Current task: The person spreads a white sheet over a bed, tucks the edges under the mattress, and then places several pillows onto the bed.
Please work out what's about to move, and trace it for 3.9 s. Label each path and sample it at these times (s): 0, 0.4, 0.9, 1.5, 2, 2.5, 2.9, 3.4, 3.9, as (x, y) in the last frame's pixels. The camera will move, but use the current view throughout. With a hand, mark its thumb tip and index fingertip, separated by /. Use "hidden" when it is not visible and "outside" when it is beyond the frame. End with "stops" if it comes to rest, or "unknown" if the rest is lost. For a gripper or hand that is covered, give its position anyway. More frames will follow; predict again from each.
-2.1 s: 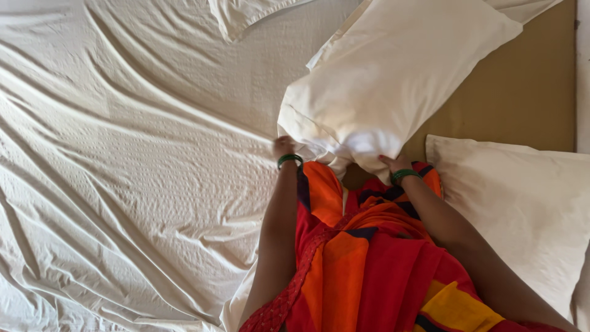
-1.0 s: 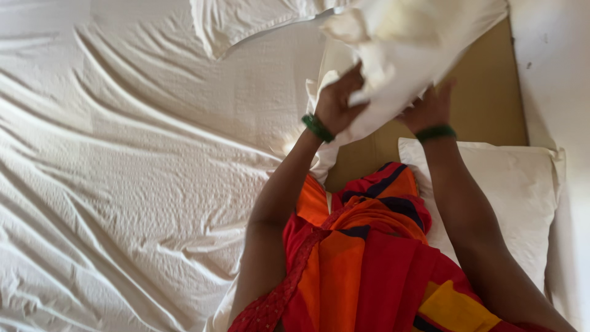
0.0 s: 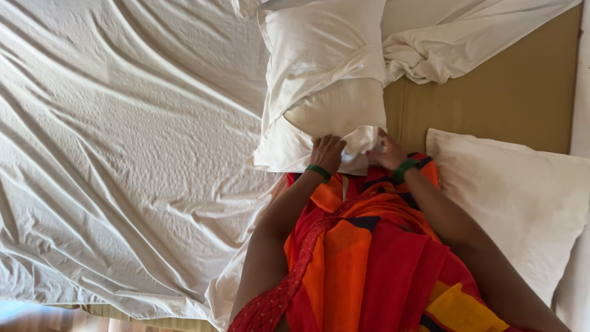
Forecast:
white pillow with flap pillowcase: (323, 83) (324, 79) (328, 82) (331, 82) (334, 94) (337, 94) (339, 92) (337, 87) (316, 106)
left hand: (338, 152)/(345, 144) (354, 102)/(352, 87) (369, 91)/(373, 82) (318, 112)/(309, 97) (289, 130)/(290, 132) (321, 140)/(319, 129) (296, 122)/(287, 122) (290, 128)/(287, 129) (246, 123)/(237, 115)
right hand: (364, 151)/(380, 128) (379, 144)/(379, 146) (388, 170)/(385, 162) (399, 163)/(398, 155) (431, 153)/(429, 144) (430, 134)/(429, 129) (413, 108)/(419, 106) (395, 110)/(402, 113) (367, 136)/(372, 139)

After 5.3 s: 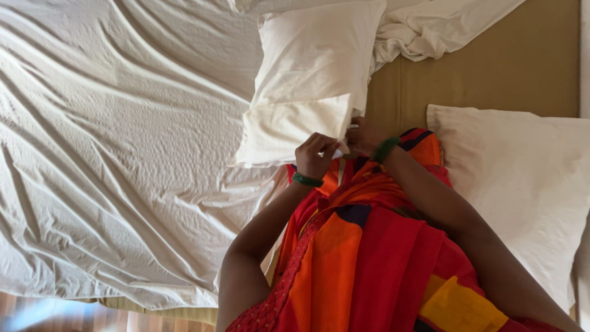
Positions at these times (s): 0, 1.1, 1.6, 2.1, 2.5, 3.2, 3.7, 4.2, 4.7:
white pillow with flap pillowcase: (309, 85) (314, 89) (311, 85) (311, 89) (309, 90) (331, 58) (402, 95) (388, 99) (393, 97)
left hand: (339, 143)/(336, 144) (294, 104)/(292, 106) (329, 144)/(322, 126) (335, 160)/(345, 143) (333, 161)/(339, 136) (307, 107)/(301, 79) (290, 84)/(297, 82) (296, 130)/(299, 136) (312, 126)/(302, 128)
right hand: (344, 144)/(339, 134) (361, 119)/(361, 120) (354, 127)/(357, 136) (357, 126)/(361, 133) (351, 128)/(350, 133) (354, 51)/(355, 57) (339, 50)/(340, 51) (446, 108)/(445, 108) (453, 125)/(443, 132)

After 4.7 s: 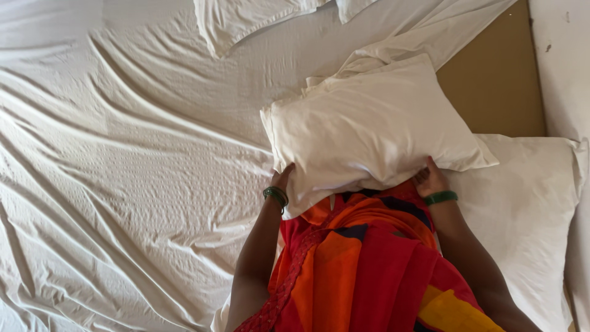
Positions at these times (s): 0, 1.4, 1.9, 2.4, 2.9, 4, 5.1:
white pillow with flap pillowcase: (369, 129) outside outside stops
plain white pillow: (516, 221) (516, 221) (516, 221) (515, 193) (527, 220) (427, 164) outside
left hand: (294, 164)/(286, 164) outside (350, 106)/(334, 90) (348, 152)/(338, 137) (382, 166)/(377, 139) (344, 145)/(340, 152) (211, 17)/(208, 2)
right hand: (427, 154)/(421, 159) outside (443, 73)/(454, 78) (445, 153)/(459, 141) (480, 146)/(496, 139) (433, 218)/(463, 179) outside

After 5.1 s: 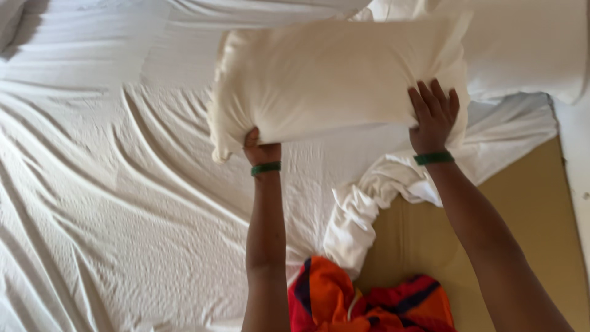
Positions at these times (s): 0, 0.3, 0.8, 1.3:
plain white pillow: (341, 78) (320, 38) (323, 66) (328, 69)
left hand: (256, 130)/(255, 113) (235, 80)/(242, 73) (321, 164)/(291, 146) (322, 165)/(290, 147)
right hand: (420, 113)/(411, 89) (381, 53)/(369, 35) (340, 106)/(331, 77) (345, 140)/(348, 118)

